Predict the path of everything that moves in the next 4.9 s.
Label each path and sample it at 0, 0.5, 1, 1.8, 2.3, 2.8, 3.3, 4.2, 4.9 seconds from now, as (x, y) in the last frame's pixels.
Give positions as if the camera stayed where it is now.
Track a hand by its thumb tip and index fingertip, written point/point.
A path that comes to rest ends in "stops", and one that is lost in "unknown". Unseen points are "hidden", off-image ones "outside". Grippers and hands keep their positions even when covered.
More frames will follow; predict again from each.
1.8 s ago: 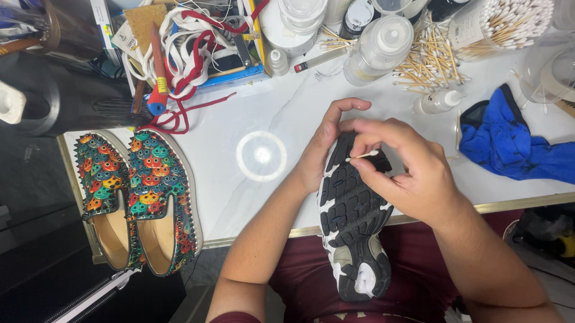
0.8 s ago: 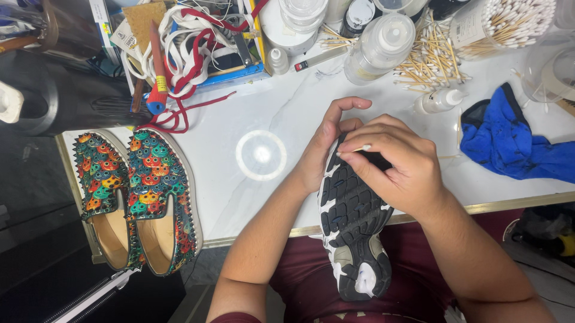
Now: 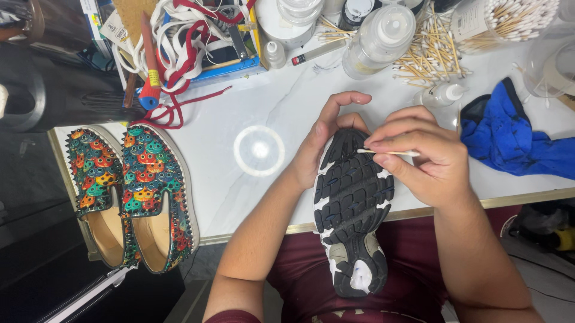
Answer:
wooden cotton swab: (388, 153) (374, 156) (376, 154) (366, 161) (362, 161) (353, 161) (369, 150) (362, 142) (356, 151)
right hand: (375, 158)/(378, 147) (374, 160)/(369, 151) (375, 157)/(371, 151) (363, 163)/(362, 156) (359, 162)/(357, 155) (355, 162)/(353, 155) (371, 152)/(369, 144) (364, 147)/(362, 137) (359, 149)/(361, 142)

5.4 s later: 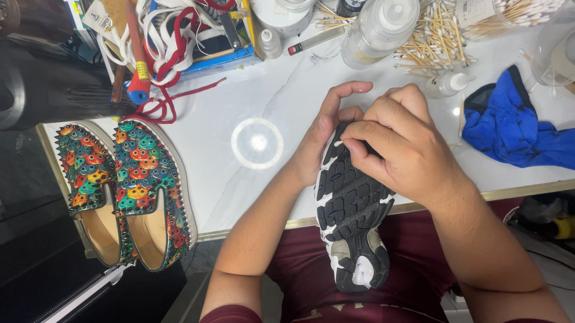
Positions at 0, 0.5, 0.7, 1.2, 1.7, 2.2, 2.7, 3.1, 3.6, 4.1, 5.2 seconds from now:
black-soled sneaker: (353, 206) (349, 201) (347, 199) (347, 202) (349, 202) (346, 203) (335, 203) (334, 200) (333, 202) (335, 203) (338, 199)
wooden cotton swab: (349, 141) (390, 146) (391, 156) (384, 164) (376, 171) (389, 165) (441, 76) hidden hidden hidden hidden
wooden cotton swab: (461, 118) (461, 118) (461, 118) (461, 118) (461, 118) (461, 118) (461, 118) (461, 118) (466, 109) (436, 133) (452, 27)
left hand: (321, 118)/(365, 89) (306, 113)/(355, 82) (307, 111)/(359, 81) (312, 113)/(361, 84) (319, 112)/(363, 85) (326, 118)/(362, 90) (328, 121)/(359, 102) (324, 120)/(355, 99) (308, 107)/(351, 97) (334, 132)/(352, 103) (383, 36)/(370, 1)
right hand: (348, 145)/(349, 137) (391, 145)/(387, 140) (387, 158)/(386, 152) (381, 169)/(380, 157) (377, 182)/(370, 166) (388, 164)/(388, 152) (453, 90)/(460, 83) (521, 115)/(546, 86) (464, 124)/(474, 127) (438, 138)/(444, 140) (450, 33)/(451, 30)

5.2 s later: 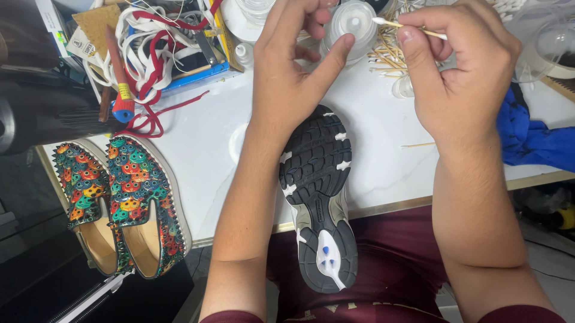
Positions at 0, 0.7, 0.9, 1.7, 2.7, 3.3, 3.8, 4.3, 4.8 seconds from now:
black-soled sneaker: (318, 197) (318, 197) (318, 197) (318, 197) (314, 205) (309, 204) (305, 202) (307, 195) (310, 199)
wooden cotton swab: (410, 29) (416, 27) (417, 25) (414, 31) (400, 26) (372, 142) (364, 167) (366, 171) (348, 173)
left hand: (348, 42)/(331, 10) (364, 40)/(353, 2) (366, 38)/(357, 4) (368, 40)/outside (319, 125)/(330, 89) (306, 112)/(338, 106) (296, 131)/(337, 103) (286, 95)/(326, 96) (297, 100)/(335, 105)
right hand: (411, 34)/(411, 31) (418, 31)/(419, 30) (420, 31)/(418, 28) (416, 35)/(416, 34) (407, 31)/(410, 37) (369, 139)/(366, 132) (360, 168)/(359, 157) (365, 169)/(361, 161) (348, 172)/(347, 165)

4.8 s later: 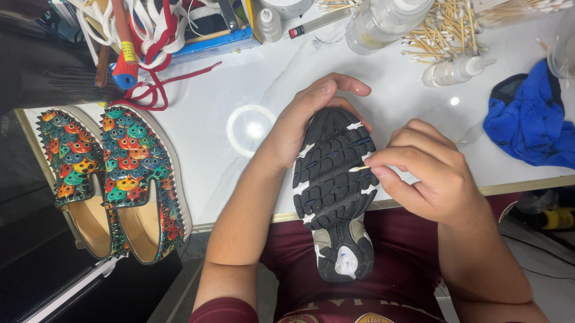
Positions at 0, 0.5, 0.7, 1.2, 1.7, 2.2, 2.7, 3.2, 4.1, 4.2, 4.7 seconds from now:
wooden cotton swab: (372, 166) (352, 174) (369, 165) (346, 178) (327, 183) (336, 179) (336, 180) (351, 170) (377, 160) (371, 162) (379, 160)
left hand: (329, 81)/(364, 90) (333, 85)/(366, 94) (333, 86)/(365, 94) (332, 86)/(362, 93) (337, 85)/(364, 92) stops
right hand: (373, 166)/(375, 158) (354, 175)/(355, 167) (365, 168)/(366, 159) (351, 186)/(342, 176) (345, 189)/(331, 182) (354, 189)/(338, 180) (351, 187)/(342, 178) (361, 177)/(348, 168) (385, 161)/(374, 154) (378, 165)/(366, 157) (388, 161)/(376, 156)

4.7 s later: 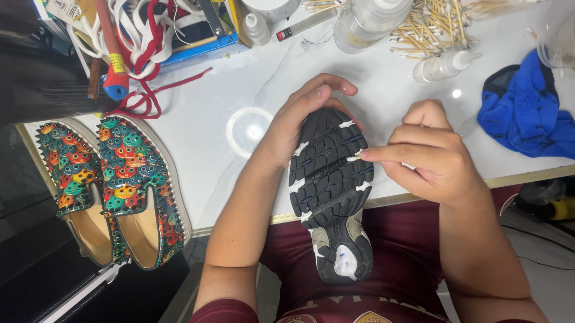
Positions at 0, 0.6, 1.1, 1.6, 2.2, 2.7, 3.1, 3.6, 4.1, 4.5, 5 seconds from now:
wooden cotton swab: (370, 157) (376, 154) (381, 154) (362, 163) (357, 155) (350, 160) (346, 162) (356, 155) (351, 157) (404, 141) (456, 108)
left hand: (325, 87)/(351, 90) (325, 88)/(352, 91) (327, 91)/(353, 91) (327, 90)/(354, 93) (331, 91)/(356, 95) (334, 94)/(355, 95) (329, 98)/(350, 95) (332, 97)/(352, 94) (331, 100)/(350, 96) (317, 122)/(351, 96) (330, 117)/(369, 82)
right hand: (380, 157)/(367, 153) (380, 155)/(371, 148) (382, 153)/(375, 145) (371, 162)/(362, 155) (358, 155)/(357, 148) (353, 169)/(348, 158) (347, 166)/(345, 157) (358, 162)/(354, 150) (354, 164)/(348, 152) (403, 140)/(397, 135) (446, 105)/(455, 101)

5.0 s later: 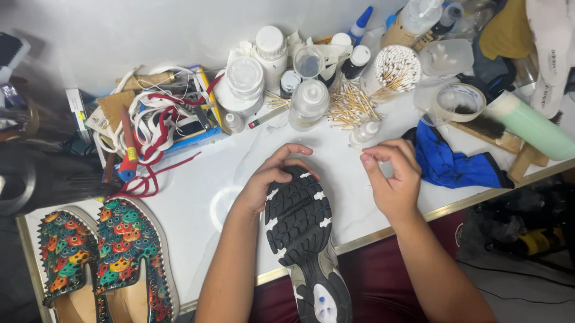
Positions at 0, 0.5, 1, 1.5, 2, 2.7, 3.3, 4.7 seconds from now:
wooden cotton swab: (370, 154) (383, 82) hidden hidden hidden hidden hidden hidden
wooden cotton swab: hidden (388, 174) (381, 177) (315, 156) (300, 155) (300, 155) (297, 156) (302, 157)
small clear squeeze bottle with nozzle: (364, 134) (364, 134) (364, 134) (364, 134) (364, 134) (354, 131) (356, 147) (380, 133)
left hand: (285, 177)/(309, 149) (283, 175)/(305, 146) (281, 177)/(298, 145) (302, 176)/(304, 150) (287, 154)/(290, 161) (285, 153)/(285, 163) (286, 154)/(285, 164) (287, 157)/(291, 163)
right hand: (363, 154)/(368, 150) (371, 74)/(372, 70) (387, 177)/(388, 166) (323, 158)/(328, 152) (302, 156)/(316, 141) (339, 138)/(355, 120) (345, 157)/(346, 139) (366, 137)/(388, 120)

